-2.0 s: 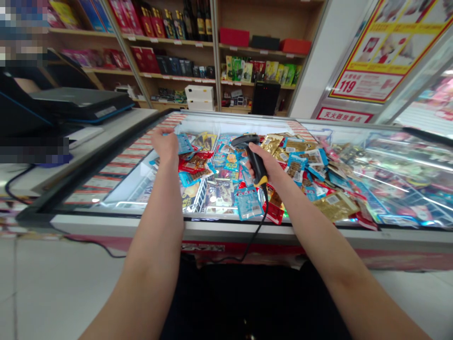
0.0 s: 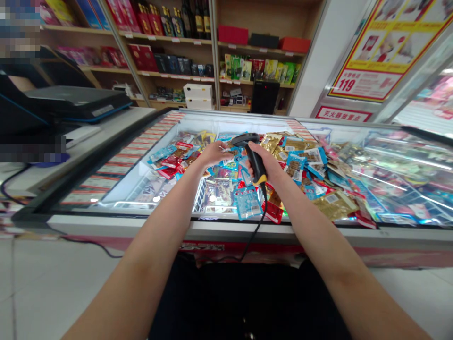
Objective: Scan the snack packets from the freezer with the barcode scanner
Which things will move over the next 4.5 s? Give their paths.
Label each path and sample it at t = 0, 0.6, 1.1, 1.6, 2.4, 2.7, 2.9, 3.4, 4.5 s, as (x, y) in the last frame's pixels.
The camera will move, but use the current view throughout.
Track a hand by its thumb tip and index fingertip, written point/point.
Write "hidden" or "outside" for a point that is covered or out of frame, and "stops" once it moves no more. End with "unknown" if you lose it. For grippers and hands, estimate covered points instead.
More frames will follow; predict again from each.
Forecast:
blue snack packet: (226, 149) (223, 143) (222, 143) (221, 144) (211, 137) (182, 145) (181, 147) (179, 153) (179, 153)
left hand: (232, 159)/(227, 151) (226, 145)/(218, 143) (227, 144)/(218, 143) (225, 144)/(218, 143) (201, 132)/(202, 131) (177, 140)/(175, 138) (181, 145)/(173, 139) (227, 152)/(230, 148) (229, 158)/(225, 153)
right hand: (247, 138)/(244, 153) (243, 141)/(242, 156) (241, 143)/(240, 158) (240, 144)/(241, 160) (244, 140)/(242, 155) stops

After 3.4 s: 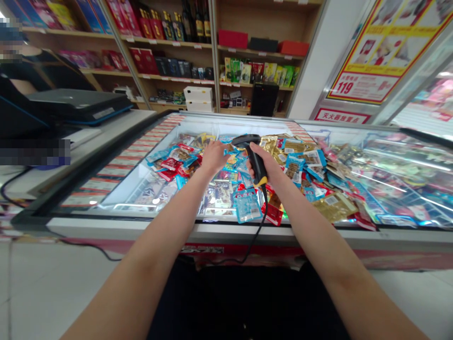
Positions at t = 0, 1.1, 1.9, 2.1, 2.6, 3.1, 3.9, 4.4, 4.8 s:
blue snack packet: (229, 150) (229, 153) (223, 148) (223, 148) (223, 148) (223, 148) (192, 150) hidden hidden
left hand: (227, 155)/(229, 150) (228, 161)/(225, 155) (219, 150)/(218, 148) (219, 150)/(219, 148) (219, 150)/(218, 147) (220, 150)/(218, 147) (189, 142)/(179, 138) (211, 146)/(208, 143) (238, 155)/(237, 150)

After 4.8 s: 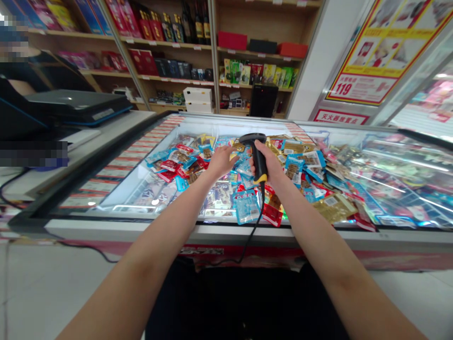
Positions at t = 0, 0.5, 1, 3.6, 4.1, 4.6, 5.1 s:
gold snack packet: (239, 148) (237, 146) (232, 147) (211, 143) (201, 153) (190, 155) (190, 155)
left hand: (237, 156)/(237, 151) (242, 152)/(241, 154) (237, 153)/(226, 150) (202, 137)/(200, 134) (200, 150)/(192, 142) (247, 161)/(242, 161) (242, 162)/(237, 157)

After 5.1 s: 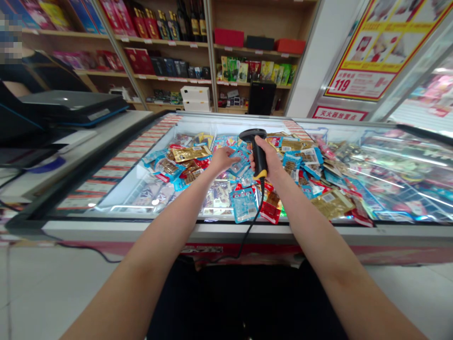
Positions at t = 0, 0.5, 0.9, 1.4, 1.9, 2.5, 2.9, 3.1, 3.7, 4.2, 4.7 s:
blue snack packet: (238, 158) (225, 146) (220, 144) (219, 143) (218, 143) (201, 142) (193, 149) (192, 149) (187, 151) stops
blue snack packet: hidden (232, 165) (232, 165) (232, 165) (232, 165) (232, 165) (232, 165) (232, 165) (232, 165) (229, 155) hidden
left hand: (240, 161)/(235, 155) (224, 148)/(217, 146) (220, 146)/(212, 144) (218, 145)/(211, 143) (217, 146)/(211, 143) (191, 139)/(190, 135) (193, 146)/(186, 142) (204, 145)/(199, 141) (235, 174)/(226, 157) (229, 163)/(222, 147) unknown
right hand: (255, 132)/(248, 146) (247, 137)/(244, 151) (244, 142)/(241, 155) (243, 142)/(241, 156) (242, 142)/(241, 156) (245, 139)/(242, 152) (248, 137)/(243, 151) (247, 138)/(243, 152) (250, 138)/(246, 151) (250, 139)/(246, 152) (245, 141)/(242, 154)

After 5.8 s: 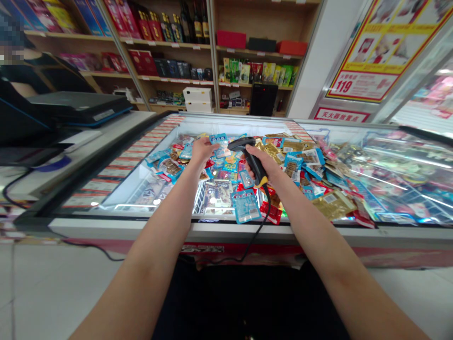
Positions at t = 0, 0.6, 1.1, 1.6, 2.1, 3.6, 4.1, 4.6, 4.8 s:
black and yellow barcode scanner: (252, 159) (256, 154) (260, 153) (260, 151) (263, 149) (257, 155) (255, 158) stops
blue snack packet: (170, 169) (170, 169) (170, 169) (154, 172) (151, 175) stops
blue snack packet: (220, 144) (204, 148) (193, 151) hidden hidden hidden hidden hidden hidden
blue snack packet: (246, 206) (246, 206) (246, 206) (246, 206) (247, 199) (223, 152) (221, 146) stops
bunch of assorted snack packets: (183, 165) (183, 165) (187, 166) (171, 164) stops
left hand: (223, 146)/(217, 143) (210, 150)/(204, 139) (224, 163)/(223, 155) (206, 163)/(211, 155) (256, 210)/(261, 190) (229, 151)/(214, 150) (227, 146)/(213, 144) stops
right hand: (244, 143)/(244, 158) (251, 138)/(248, 151) (257, 134)/(251, 148) (258, 134)/(253, 148) (262, 131)/(255, 146) (252, 137)/(251, 153) (247, 142)/(245, 155) stops

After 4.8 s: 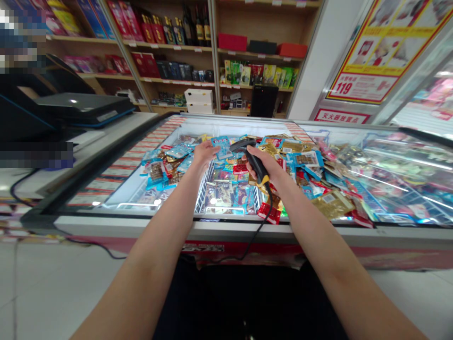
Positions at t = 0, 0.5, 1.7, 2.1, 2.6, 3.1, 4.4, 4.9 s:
blue snack packet: (221, 147) (221, 148) hidden (196, 155) (193, 156) stops
blue snack packet: (248, 177) (248, 177) (248, 177) (248, 177) (248, 177) (232, 157) (226, 144) hidden

